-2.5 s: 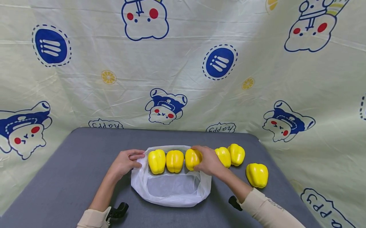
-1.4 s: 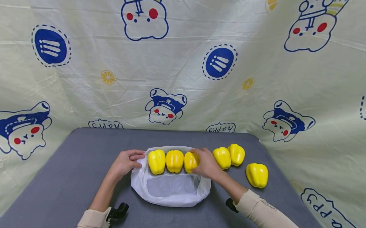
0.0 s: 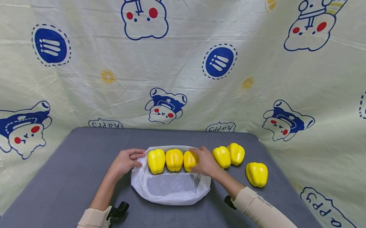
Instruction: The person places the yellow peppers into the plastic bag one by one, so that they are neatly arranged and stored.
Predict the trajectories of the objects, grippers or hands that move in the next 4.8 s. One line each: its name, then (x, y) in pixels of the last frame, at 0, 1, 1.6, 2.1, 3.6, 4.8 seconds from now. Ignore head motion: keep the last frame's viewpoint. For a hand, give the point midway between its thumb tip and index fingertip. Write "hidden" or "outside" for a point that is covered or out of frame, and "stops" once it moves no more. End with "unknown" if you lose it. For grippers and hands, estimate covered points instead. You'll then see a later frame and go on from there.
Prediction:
right hand: (195, 159) (197, 158) (205, 154) (220, 153) (258, 167) (261, 171)

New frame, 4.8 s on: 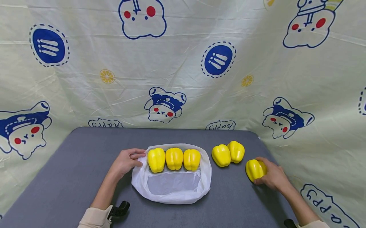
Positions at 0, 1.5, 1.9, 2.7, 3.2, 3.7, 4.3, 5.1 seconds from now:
yellow bell pepper: (256, 171) (255, 168) (252, 163) (239, 157) (229, 154) (217, 152) (201, 155) (181, 161)
right hand: (261, 169) (258, 165) (255, 161) (242, 154) (232, 151) (220, 151) (204, 153) (184, 160)

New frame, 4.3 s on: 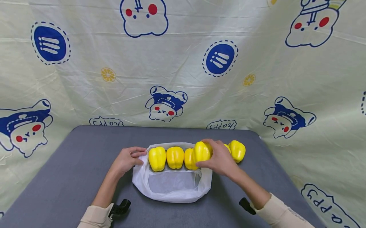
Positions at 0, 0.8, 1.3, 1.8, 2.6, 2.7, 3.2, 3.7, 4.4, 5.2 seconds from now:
yellow bell pepper: (202, 154) (182, 160) (170, 166) (163, 173) (158, 179) stops
right hand: (205, 152) (185, 159) (173, 165) (166, 171) (161, 178) (161, 178) (160, 178) (160, 177) (160, 177) (164, 169)

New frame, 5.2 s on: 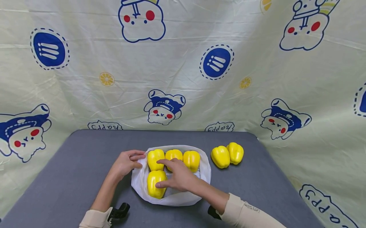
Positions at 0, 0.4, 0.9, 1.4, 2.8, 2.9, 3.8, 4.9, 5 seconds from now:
right hand: (163, 172) (179, 160) (203, 151) (222, 150) (224, 155) stops

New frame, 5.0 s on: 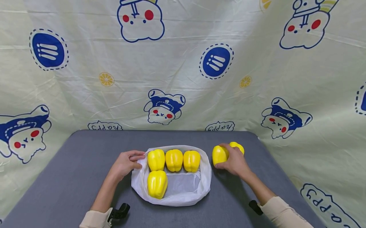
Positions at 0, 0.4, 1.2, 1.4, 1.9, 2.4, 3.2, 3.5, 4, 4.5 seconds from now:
yellow bell pepper: (220, 156) (219, 152) (204, 156) (200, 161) (189, 172) (182, 179) (178, 182) stops
right hand: (224, 155) (223, 151) (208, 155) (203, 160) (193, 170) (185, 177) (181, 180) stops

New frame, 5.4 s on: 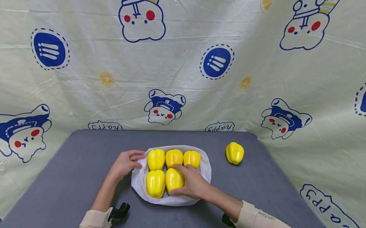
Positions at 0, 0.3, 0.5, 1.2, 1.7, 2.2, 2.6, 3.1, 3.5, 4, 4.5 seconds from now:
right hand: (178, 178) (179, 177) (182, 171) (212, 152) (229, 147) (238, 147) (239, 148) (239, 149) (239, 150) (239, 150) (236, 147)

